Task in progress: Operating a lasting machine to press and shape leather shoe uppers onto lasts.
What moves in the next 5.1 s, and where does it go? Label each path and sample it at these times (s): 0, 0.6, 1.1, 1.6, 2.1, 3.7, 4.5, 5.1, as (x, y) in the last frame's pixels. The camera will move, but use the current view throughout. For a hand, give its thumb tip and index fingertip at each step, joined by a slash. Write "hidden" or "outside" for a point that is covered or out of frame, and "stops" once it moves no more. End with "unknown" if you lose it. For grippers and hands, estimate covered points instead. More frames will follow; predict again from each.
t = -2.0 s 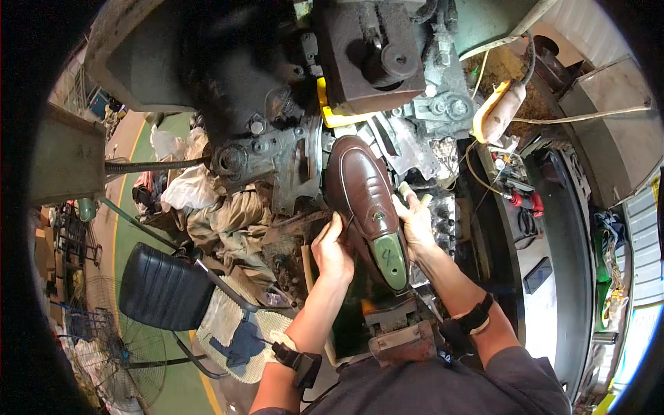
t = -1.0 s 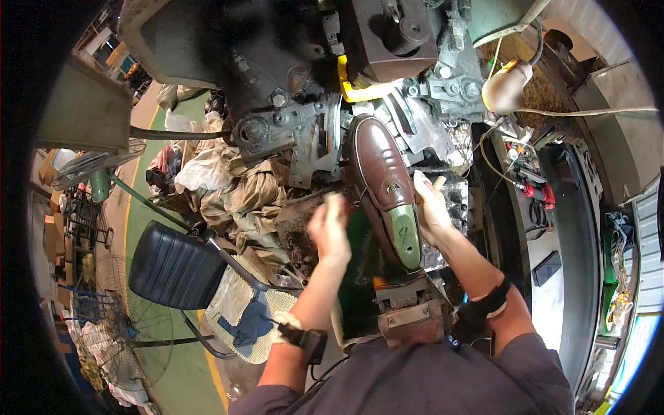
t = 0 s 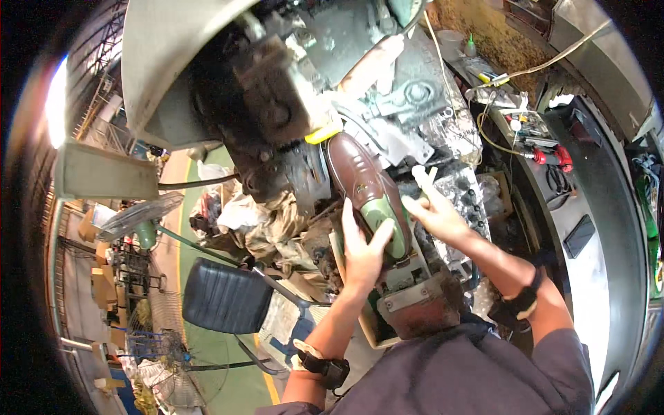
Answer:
brown loafer on green last: (365, 192) (364, 197) (364, 203) (365, 202) (364, 200) (357, 192) (542, 296) (602, 395)
left hand: (389, 222)/(348, 198) (397, 219)/(343, 201) (401, 221)/(345, 202) (402, 221)/(348, 201) (400, 221)/(347, 203) (395, 219)/(338, 199) (511, 301)/(518, 285) (517, 284)/(510, 277)
right hand: (408, 203)/(414, 180) (433, 229)/(441, 233) (436, 231)/(445, 235) (439, 231)/(447, 234) (440, 230)/(447, 232) (441, 238)/(445, 237) (582, 255)/(571, 247) (624, 354)/(627, 362)

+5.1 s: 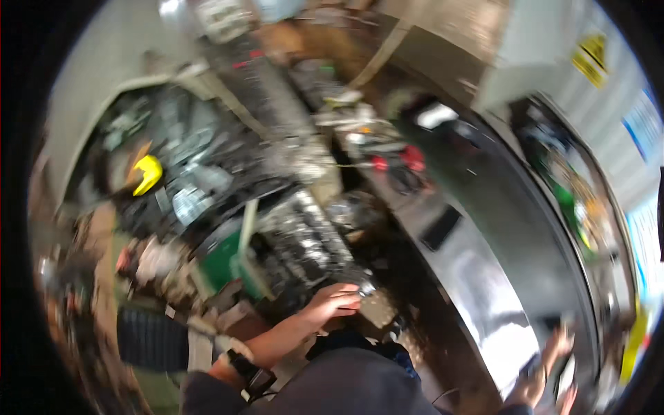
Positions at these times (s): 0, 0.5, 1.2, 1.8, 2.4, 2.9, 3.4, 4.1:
brown loafer on green last: (555, 368) hidden hidden hidden hidden (561, 349) stops
brown leather shoe upper: (468, 140) (468, 140) hidden hidden hidden (501, 197) (516, 301) (519, 305)
green shoe last: (436, 116) (436, 116) (436, 116) (436, 116) (436, 116) (442, 124) (446, 129) (512, 267)
left hand: (353, 292)/(354, 287) (379, 293)/(373, 290) (383, 238)/(381, 239) (364, 250)/(366, 255) (361, 247)/(364, 248) (459, 198)/(458, 192) (431, 144)/(426, 127) (467, 316)/(477, 318)
right hand: (569, 321)/(578, 327) (462, 256)/(474, 236) (508, 187)/(487, 182) (488, 156)/(482, 161) (493, 167)/(493, 168) (501, 236)/(512, 224) (509, 340)/(506, 334) (509, 347)/(509, 333)

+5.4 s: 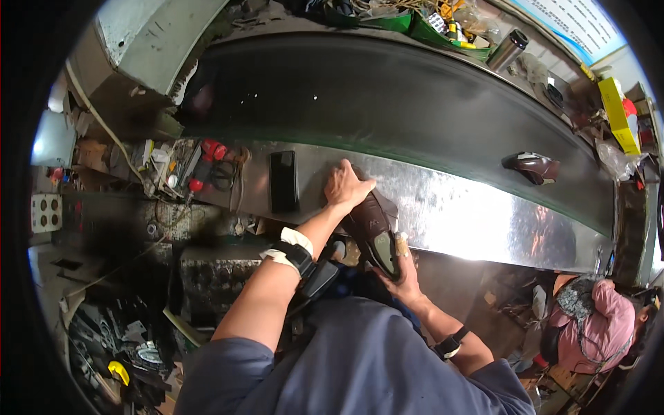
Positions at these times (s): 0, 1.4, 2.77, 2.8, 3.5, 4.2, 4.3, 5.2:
brown leather shoe upper: (368, 218) (175, 372) (165, 342) stops
green shoe last: (383, 249) (212, 387) (197, 355) stops
left hand: (371, 180)/(348, 169) (158, 386)/(160, 376) (174, 363)/(177, 361) (173, 363)/(177, 362) (176, 358)/(176, 353) (174, 361)/(171, 352) (178, 361)/(178, 351) (176, 362)/(172, 353)
right hand: (377, 268)/(396, 239) (177, 361)/(174, 348) (165, 330)/(165, 314) (165, 329)/(165, 313) (163, 335)/(163, 312) (162, 337)/(160, 320) (166, 339)/(163, 319) (163, 336)/(162, 314)

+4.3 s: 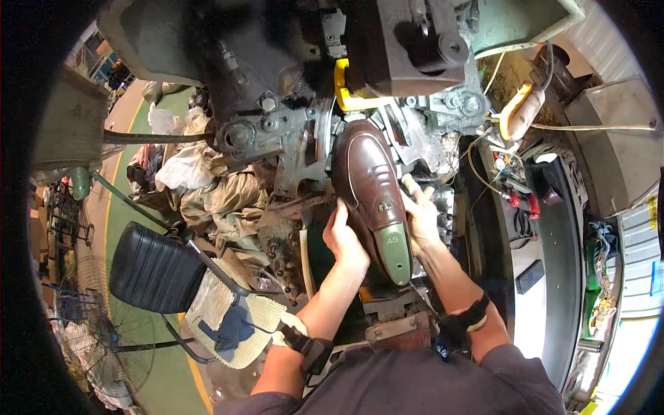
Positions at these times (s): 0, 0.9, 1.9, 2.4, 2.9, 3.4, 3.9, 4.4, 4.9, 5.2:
brown leather shoe upper: (368, 178) (365, 177) (370, 178) (365, 178) (360, 171) (364, 187) (360, 199) (359, 208) (357, 214) (358, 214)
green shoe last: (393, 251) (391, 248) (393, 245) (383, 248) (378, 241) (372, 233) (366, 243) (372, 249) stops
left hand: (340, 200)/(350, 197) (338, 198)/(350, 189) (345, 204)/(371, 196) (340, 200)/(367, 193) (330, 202)/(354, 192) (394, 236)/(341, 209) (392, 243)/(336, 213) (390, 246)/(342, 218) (388, 247)/(337, 222) (389, 249)/(338, 223)
right hand: (400, 192)/(402, 176) (399, 186)/(404, 171) (405, 199)/(377, 204) (397, 204)/(374, 202) (411, 213)/(405, 209) (418, 251)/(425, 247) (419, 261)/(427, 261) (424, 271)/(432, 269) (425, 277)/(429, 274) (429, 270)/(425, 258)

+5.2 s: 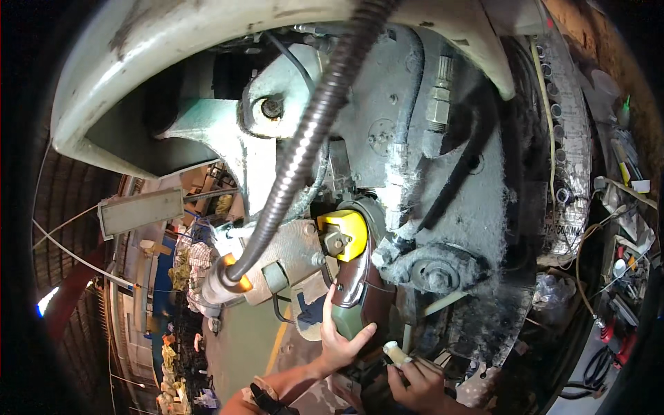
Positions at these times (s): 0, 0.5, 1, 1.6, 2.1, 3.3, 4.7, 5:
brown leather shoe upper: (361, 282) (362, 282) (375, 271) (384, 242) (392, 318) hidden hidden hidden
green shoe last: (348, 319) (347, 317) (359, 307) (371, 291) (399, 388) hidden hidden hidden
left hand: (375, 326)/(334, 283) (374, 325)/(335, 282) (378, 325)/(341, 282) (334, 283)/(352, 263) (347, 309)/(371, 311) (480, 407)/(481, 397) unknown
right hand: (394, 367)/(397, 354) (398, 366)/(400, 364) (398, 361)/(405, 361) (353, 321)/(381, 286) outside unknown

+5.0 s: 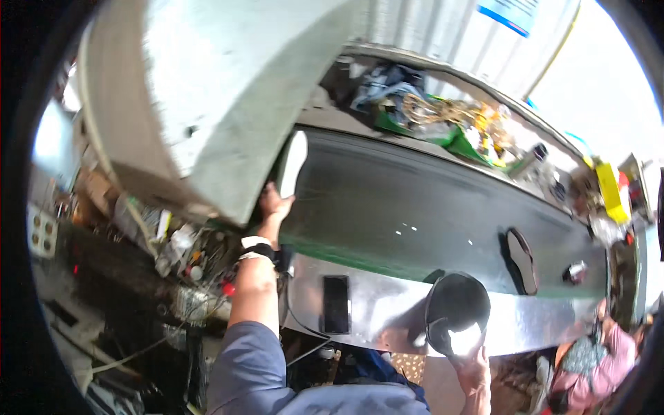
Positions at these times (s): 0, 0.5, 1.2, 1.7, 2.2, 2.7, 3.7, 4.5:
brown leather shoe upper: (458, 313) (471, 294) (426, 316) (426, 335) (425, 341) (382, 388) outside outside
green shoe last: (293, 164) (390, 262) (435, 353) hidden hidden hidden outside outside
left hand: (293, 197)/(271, 181) (385, 292)/(401, 278) (412, 274)/(410, 277) (418, 283)/(410, 287) (424, 292)/(399, 280) (362, 339)/(351, 332) outside outside
right hand: (484, 345)/(480, 333) (483, 331)/(479, 330) (426, 373)/(428, 364) (441, 369)/(456, 345) (436, 360)/(451, 329) (397, 380)/(399, 335) outside/(187, 407) (187, 414)/(186, 407)

